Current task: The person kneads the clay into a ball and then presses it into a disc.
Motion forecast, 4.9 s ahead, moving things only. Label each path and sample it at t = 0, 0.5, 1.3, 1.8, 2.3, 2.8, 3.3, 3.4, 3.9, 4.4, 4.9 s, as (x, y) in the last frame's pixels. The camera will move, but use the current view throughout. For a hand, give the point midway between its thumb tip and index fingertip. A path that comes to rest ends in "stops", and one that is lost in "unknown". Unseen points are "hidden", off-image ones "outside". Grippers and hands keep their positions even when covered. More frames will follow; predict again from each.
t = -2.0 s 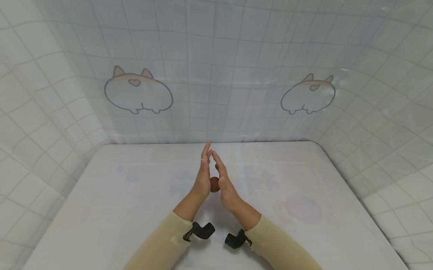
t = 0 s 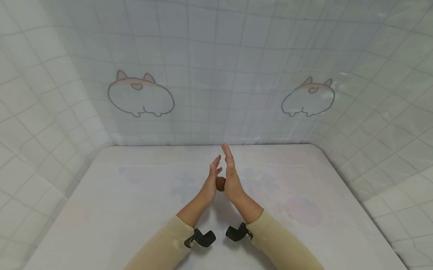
left hand: (210, 160) (201, 154) (203, 154) (206, 157) (203, 154) (208, 156) (196, 149) (196, 148) (210, 158) (208, 156) (203, 150)
right hand: (222, 154) (216, 154) (214, 160) (217, 155) (216, 161) (218, 152) (211, 164) (211, 165) (221, 155) (220, 151) (215, 163)

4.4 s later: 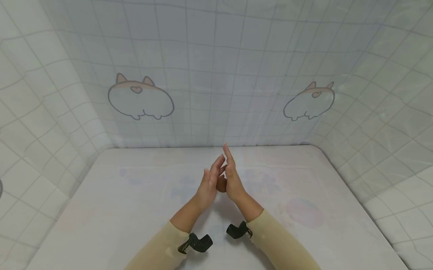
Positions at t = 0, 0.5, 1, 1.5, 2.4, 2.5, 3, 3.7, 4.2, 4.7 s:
left hand: (209, 161) (203, 155) (208, 161) (206, 166) (208, 162) (210, 163) (209, 164) (201, 155) unknown
right hand: (221, 156) (216, 168) (223, 164) (219, 161) (218, 166) (220, 164) (219, 159) (214, 173) (219, 166) (216, 168)

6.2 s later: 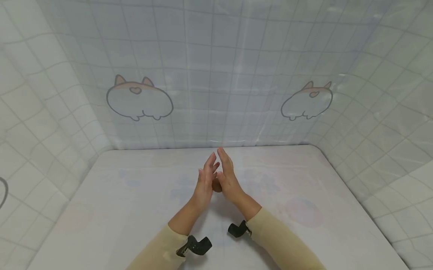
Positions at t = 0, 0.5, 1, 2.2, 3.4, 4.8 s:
right hand: (213, 162) (210, 173) unknown

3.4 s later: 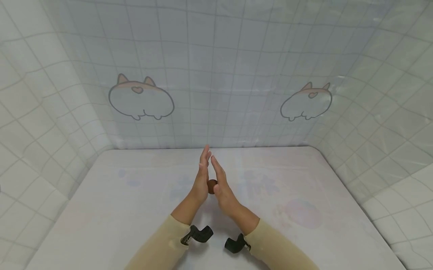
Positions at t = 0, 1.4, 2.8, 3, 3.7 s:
brown lump of clay: (212, 187) (216, 190) (217, 192) (217, 193) (225, 185)
left hand: (198, 154) (203, 165) (206, 166) (206, 166) (195, 159)
right hand: (209, 172) (213, 164) (215, 166) (213, 165) (222, 158)

